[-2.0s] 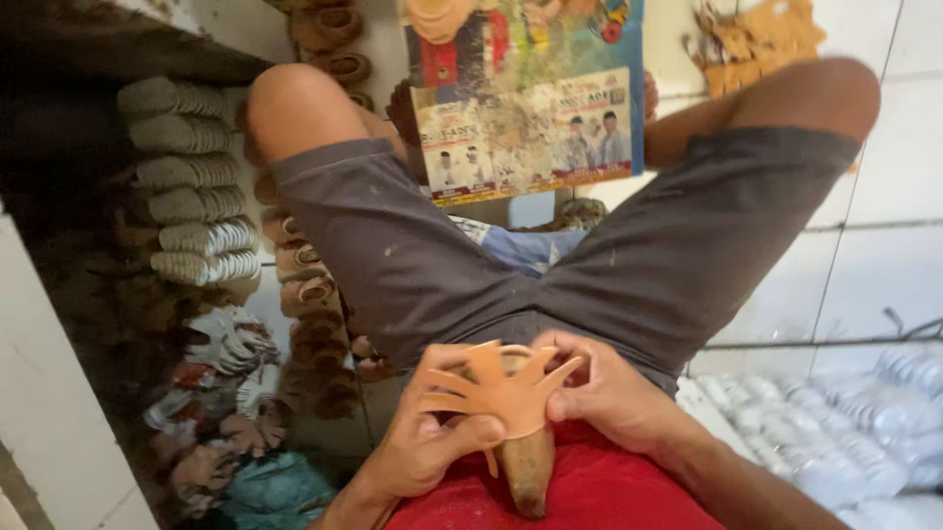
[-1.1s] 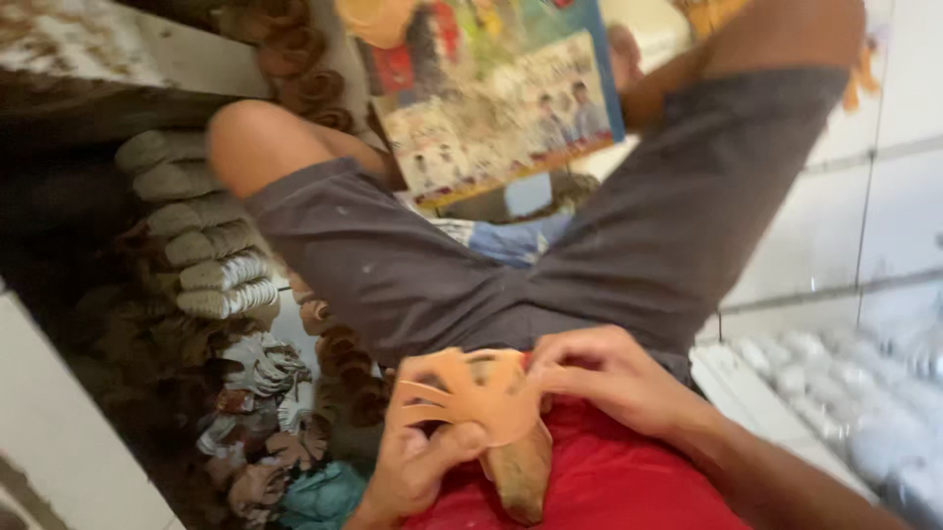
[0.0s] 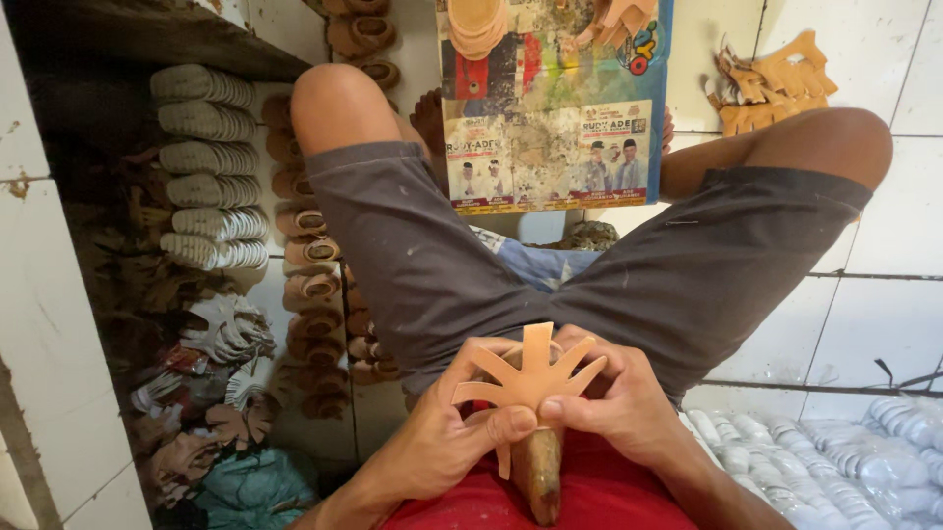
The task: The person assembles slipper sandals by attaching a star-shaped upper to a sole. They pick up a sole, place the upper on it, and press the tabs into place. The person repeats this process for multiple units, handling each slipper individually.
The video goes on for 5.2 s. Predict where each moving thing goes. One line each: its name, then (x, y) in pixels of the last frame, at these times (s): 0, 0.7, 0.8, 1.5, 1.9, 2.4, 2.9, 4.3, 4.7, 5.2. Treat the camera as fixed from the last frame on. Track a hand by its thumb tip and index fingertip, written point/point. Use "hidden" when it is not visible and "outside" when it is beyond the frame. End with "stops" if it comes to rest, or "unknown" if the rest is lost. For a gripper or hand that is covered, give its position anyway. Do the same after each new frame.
wooden shoe last with insole: (539, 449) (541, 447) (542, 447) (541, 452) (540, 453) (511, 467) (494, 467) (528, 463) (548, 464) (581, 459)
tan star-shaped sandal upper: (532, 384) (536, 383) (537, 381) (534, 388) (534, 390) (493, 415) (475, 418) (516, 400) (551, 406) (602, 414)
left hand: (523, 413)/(523, 361) (531, 417)/(528, 360) (530, 411)/(529, 359) (528, 417)/(528, 366) (524, 420)/(524, 370) (478, 444)/(471, 379) (449, 440)/(446, 376) (509, 442)/(501, 401) (533, 442)/(554, 367) (544, 411)/(543, 412)
right hand: (547, 407)/(550, 380) (552, 405)/(552, 373) (552, 405)/(550, 371) (553, 410)/(545, 372) (546, 412)/(542, 370) (535, 423)/(534, 406) (546, 412)/(534, 417) (566, 435)/(536, 318) (571, 427)/(550, 375) (645, 423)/(627, 382)

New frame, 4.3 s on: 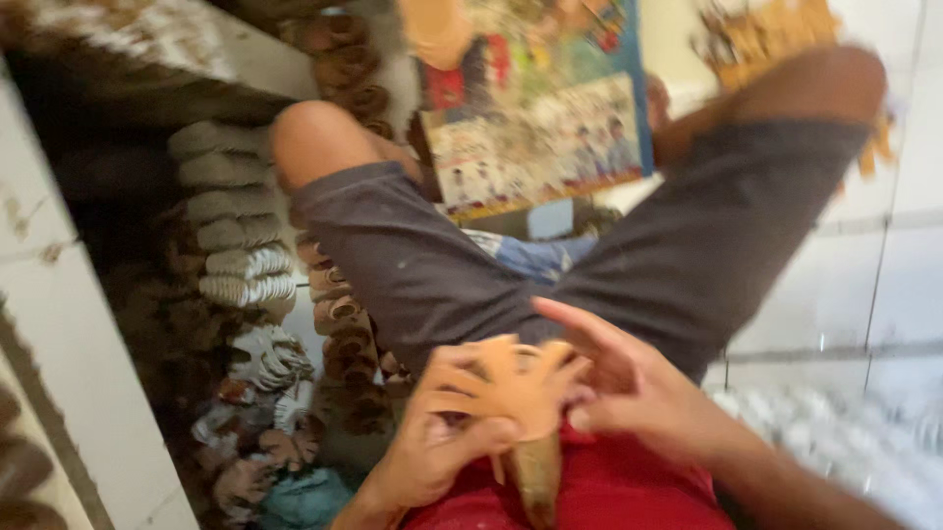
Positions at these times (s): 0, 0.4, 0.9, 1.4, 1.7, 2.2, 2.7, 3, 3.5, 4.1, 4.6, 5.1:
wooden shoe last with insole: (533, 453) (549, 453) (586, 445) (583, 433) (529, 369) (587, 413) (604, 423) (604, 438) (540, 415) (536, 433) (530, 441) (524, 446)
tan star-shaped sandal upper: (516, 393) (546, 394) (603, 397) (594, 373) (526, 307) (598, 370) (617, 385) (626, 424) (541, 366) (541, 389) (550, 405) (535, 407)
left hand: (514, 434)/(501, 396) (524, 431)/(543, 355) (543, 401)/(545, 402) (527, 368)/(538, 365) (482, 325)/(505, 310) (540, 363)/(549, 369) (568, 365)/(578, 373) (569, 404)/(588, 329) (530, 391)/(521, 309) (546, 391)/(533, 350) (551, 423)/(534, 362) (540, 422)/(527, 373)
right hand: (564, 422)/(529, 310) (571, 414)/(549, 364) (646, 402)/(628, 362) (626, 370)/(587, 325) (549, 316)/(529, 267) (640, 362)/(595, 328) (679, 383)/(644, 352) (675, 425)/(641, 365) (564, 401)/(553, 288) (550, 328)/(560, 331) (555, 346)/(577, 353) (557, 364)/(545, 346)

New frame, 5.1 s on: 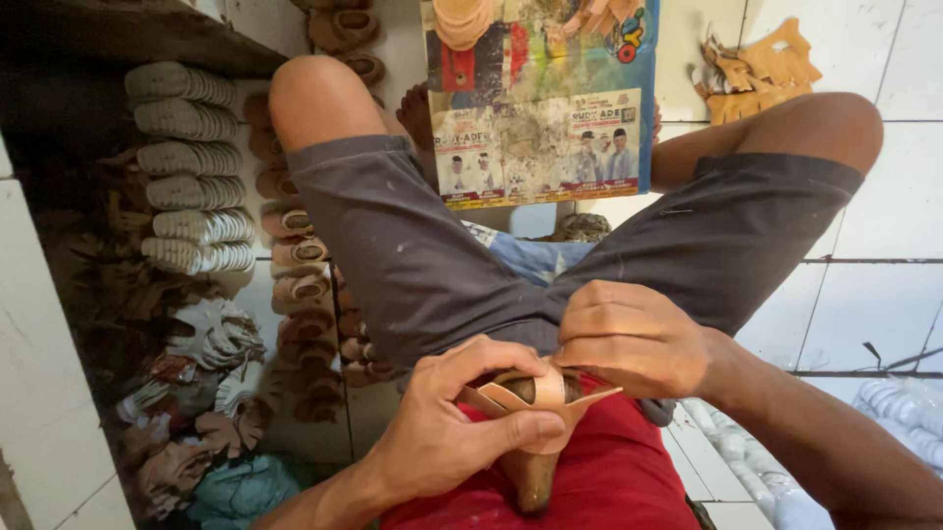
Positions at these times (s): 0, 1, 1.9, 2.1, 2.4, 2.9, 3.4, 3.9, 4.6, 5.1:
wooden shoe last with insole: (532, 449) (531, 468) (524, 452) (519, 434) (504, 433) (516, 456) (522, 433) (529, 445) (548, 436) (555, 451)
tan star-shaped sandal upper: (545, 409) (553, 474) (540, 429) (525, 394) (491, 399) (505, 439) (518, 399) (532, 425) (559, 399) (565, 425)
left hand: (550, 426)/(538, 374) (547, 500)/(531, 438) (539, 453)/(520, 394) (517, 408)/(507, 346) (479, 400)/(473, 350) (499, 463)/(500, 402) (515, 403)/(512, 354) (535, 441)/(531, 376) (564, 408)/(527, 345) (531, 397)/(558, 364)
right hand: (568, 367)/(562, 348) (587, 473)/(568, 436) (579, 422)/(551, 390) (602, 369)/(545, 338) (539, 363)/(527, 354) (541, 396)/(470, 326) (573, 378)/(567, 350) (564, 386)/(566, 392) (595, 417)/(612, 277) (616, 425)/(609, 277)

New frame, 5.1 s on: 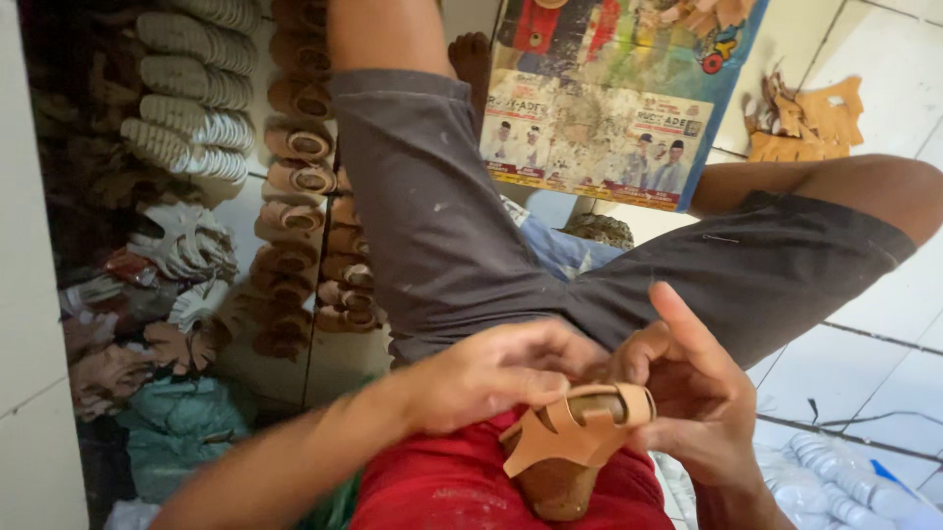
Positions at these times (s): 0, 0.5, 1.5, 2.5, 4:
wooden shoe last with insole: (567, 456) (562, 448) (552, 366) (630, 159) (636, 105)
tan star-shaped sandal upper: (584, 433) (573, 420) (577, 321) (630, 122) (629, 93)
left hand: (557, 397)/(587, 369) (548, 416)/(568, 388) (596, 319)/(618, 289) (642, 194)/(617, 110) (654, 135)/(653, 46)
right hand: (638, 445)/(663, 294) (609, 429)/(641, 294) (623, 310)/(597, 260) (618, 255)/(661, 216) outside

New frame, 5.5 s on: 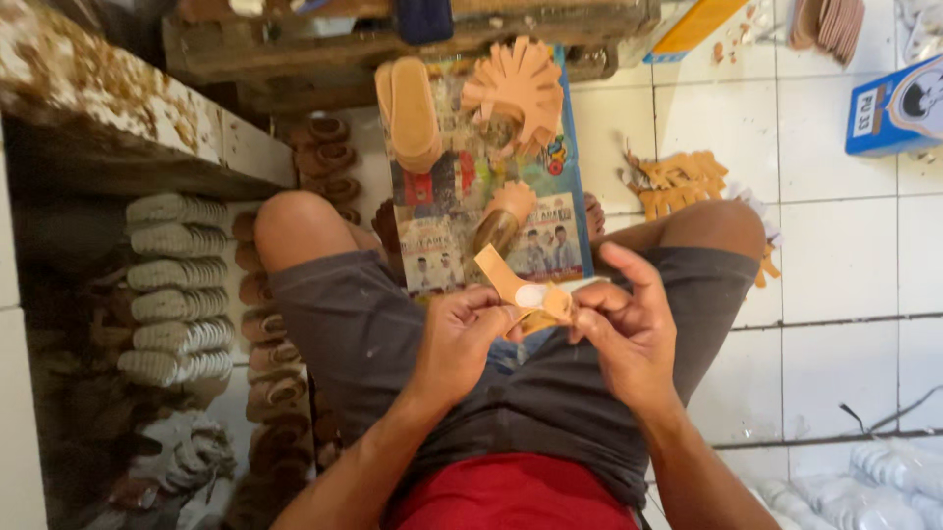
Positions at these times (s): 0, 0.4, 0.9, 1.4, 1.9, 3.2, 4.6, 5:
wooden shoe last with insole: (501, 224) (501, 224) (501, 224) (516, 216) (482, 239) (510, 272) (526, 238) (546, 183)
tan star-shaped sandal upper: (513, 202) (513, 202) (513, 202) (527, 200) (467, 206) (474, 253) (510, 211) (544, 151)
tan heel strap piece: (530, 296) (520, 312) (526, 274) (681, 274) (588, 282) (547, 275) (557, 259) (560, 224)
left hand: (509, 310)/(518, 321) (507, 324)/(510, 340) (529, 289)/(546, 286) (548, 204)/(520, 143) (467, 220)/(479, 197) (524, 311)/(494, 244) (537, 289)/(505, 254) (538, 241)/(515, 234)
right hand: (584, 315)/(605, 254) (556, 328)/(574, 265) (545, 325)/(573, 291) (678, 302)/(665, 277) (603, 305)/(608, 297) (534, 330)/(559, 281) (579, 267)/(574, 237) (589, 227)/(569, 221)

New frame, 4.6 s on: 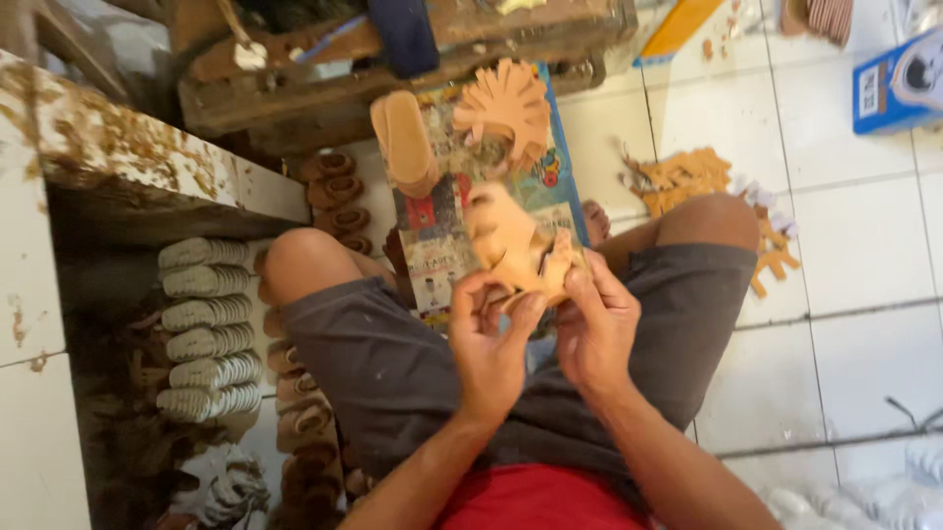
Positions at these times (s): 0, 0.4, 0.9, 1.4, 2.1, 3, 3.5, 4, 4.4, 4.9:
wooden shoe last with insole: (519, 253) (531, 198) (427, 194) (353, 283) (368, 288) (382, 296) (393, 314) (403, 315) (408, 283) (412, 251)
tan star-shaped sandal upper: (501, 228) (526, 169) (451, 158) (420, 213) (384, 279) (401, 286) (413, 306) (425, 327) (395, 247) (398, 217)
tan heel strap piece: (551, 271) (549, 236) (409, 234) (348, 281) (358, 288) (360, 303) (372, 317) (380, 324) (422, 320) (412, 278)
left hand: (534, 301)/(501, 270) (529, 255)/(507, 250) (411, 258)/(384, 247) (351, 276)/(343, 271) (356, 287)/(348, 281) (378, 330)/(362, 309) (384, 356)/(371, 344) (387, 360)/(370, 346) (369, 335)/(384, 329) (343, 319)/(395, 298)
right hand: (572, 277)/(566, 248) (577, 237)/(559, 233) (474, 264)/(475, 234) (361, 282)/(343, 264) (358, 260)/(353, 252) (383, 322)/(365, 246) (392, 333)/(375, 286) (382, 301)/(372, 286) (384, 260)/(371, 233) (366, 213)/(367, 229)

